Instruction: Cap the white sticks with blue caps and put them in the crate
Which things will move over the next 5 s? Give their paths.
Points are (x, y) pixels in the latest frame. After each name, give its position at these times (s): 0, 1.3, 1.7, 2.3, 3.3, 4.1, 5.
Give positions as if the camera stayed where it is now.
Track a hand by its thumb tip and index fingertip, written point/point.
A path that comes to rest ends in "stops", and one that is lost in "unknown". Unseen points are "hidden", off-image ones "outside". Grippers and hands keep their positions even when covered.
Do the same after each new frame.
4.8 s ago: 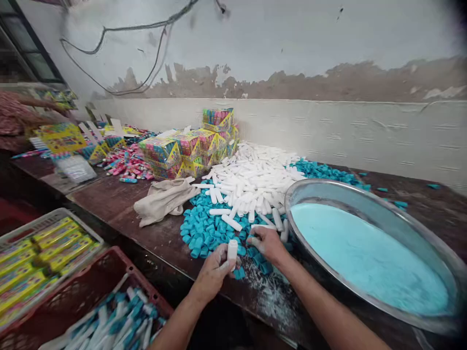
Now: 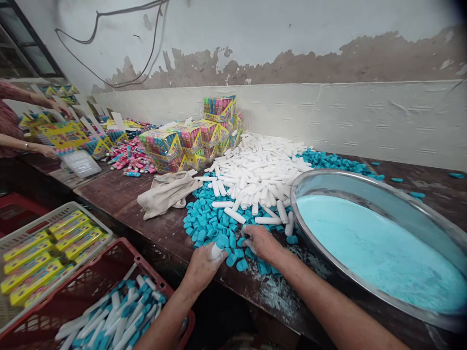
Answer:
white plastic stick: (215, 252) (212, 299) hidden hidden hidden hidden hidden
blue cap: (222, 242) (226, 291) hidden hidden hidden hidden hidden
white plastic stick: (235, 215) (235, 215) (235, 215) (249, 226) hidden (323, 233) (360, 237)
left hand: (226, 250)/(223, 257) (221, 304)/(215, 307) (176, 264)/(180, 255) (248, 231)/(251, 231) (330, 233)/(312, 227) (328, 231)/(314, 227) (336, 236)/(329, 218)
right hand: (248, 243)/(245, 240) (247, 294)/(240, 286) (282, 277)/(278, 276) (289, 274)/(280, 259) (334, 244)/(329, 245) (334, 242)/(326, 243) (367, 248)/(361, 246)

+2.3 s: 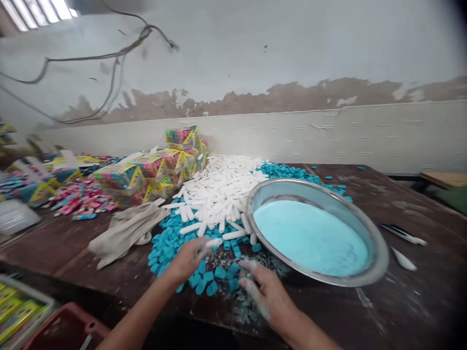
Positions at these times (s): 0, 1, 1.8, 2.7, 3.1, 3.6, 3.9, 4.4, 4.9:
white plastic stick: (212, 244) hidden (275, 234) (295, 230) (299, 234) (273, 222) (216, 251) (200, 272) (217, 291)
left hand: (210, 248)/(215, 248) (271, 232)/(262, 231) (269, 232)/(263, 230) (274, 234)/(268, 220) (298, 236)/(309, 236) (280, 232)/(281, 229) (224, 253)/(224, 254) (207, 274)/(209, 275) (224, 296)/(224, 298)
right hand: (243, 280)/(237, 268) (285, 241)/(282, 244) (282, 240)/(278, 242) (300, 238)/(297, 238) (317, 245)/(307, 232) (315, 248)/(305, 244) (258, 276)/(252, 284) (238, 267)/(231, 268) (234, 267)/(237, 272)

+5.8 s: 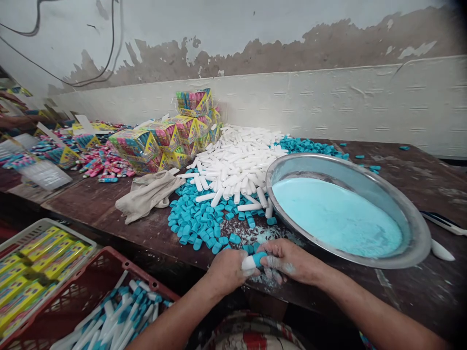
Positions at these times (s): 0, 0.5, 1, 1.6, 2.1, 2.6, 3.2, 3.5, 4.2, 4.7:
white plastic stick: (248, 263) (256, 264) (198, 279) hidden hidden hidden hidden hidden hidden hidden
blue cap: (260, 260) (265, 261) (211, 270) hidden hidden hidden hidden hidden hidden hidden
white plastic stick: (217, 198) (217, 198) (217, 198) (215, 199) (238, 222) (328, 220) (301, 219) (306, 214) (307, 216) (298, 212)
left hand: (258, 274)/(245, 270) (256, 270)/(251, 269) (206, 287)/(199, 288) (212, 203)/(212, 200) (242, 228)/(241, 231) (288, 228)/(281, 222) (295, 210)/(287, 213) (293, 210)/(287, 214) (294, 210)/(287, 214) (290, 209)/(278, 212)
right hand: (259, 265)/(263, 270) (263, 265)/(271, 270) (267, 269)/(261, 253) (264, 260)/(259, 253) (261, 241)/(255, 229) (335, 223)/(326, 224) (307, 222)/(303, 223) (316, 220)/(312, 219) (317, 222)/(311, 221) (311, 219)/(304, 218)

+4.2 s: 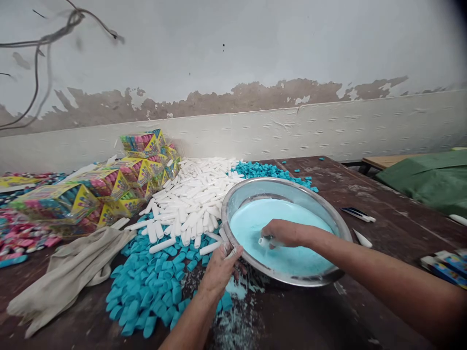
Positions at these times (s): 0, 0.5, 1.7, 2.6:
white plastic stick: (266, 242) (257, 241) (242, 265) (174, 334)
left hand: (245, 247)/(243, 251) (242, 246)/(234, 250) (250, 273)/(248, 268) (181, 339)/(185, 330)
right hand: (273, 247)/(268, 247) (266, 247)/(261, 248) (301, 250)/(288, 245) (227, 303)/(224, 294)

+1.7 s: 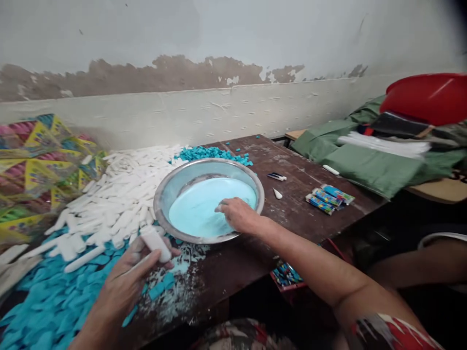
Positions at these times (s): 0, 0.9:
white plastic stick: (155, 244) (93, 336)
left hand: (164, 248)/(168, 245) (98, 338)/(109, 327)
right hand: (225, 215)/(217, 214) (166, 282)/(164, 276)

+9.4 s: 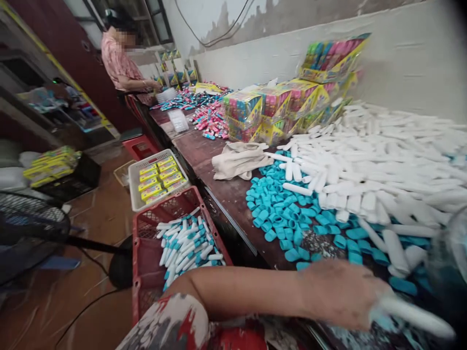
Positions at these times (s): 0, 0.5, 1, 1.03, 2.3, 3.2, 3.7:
white plastic stick: (412, 315) outside hidden hidden outside outside outside
left hand: (375, 311)/(381, 301) outside/(405, 325) (429, 275)/(417, 263) (445, 295)/(432, 281) outside outside outside

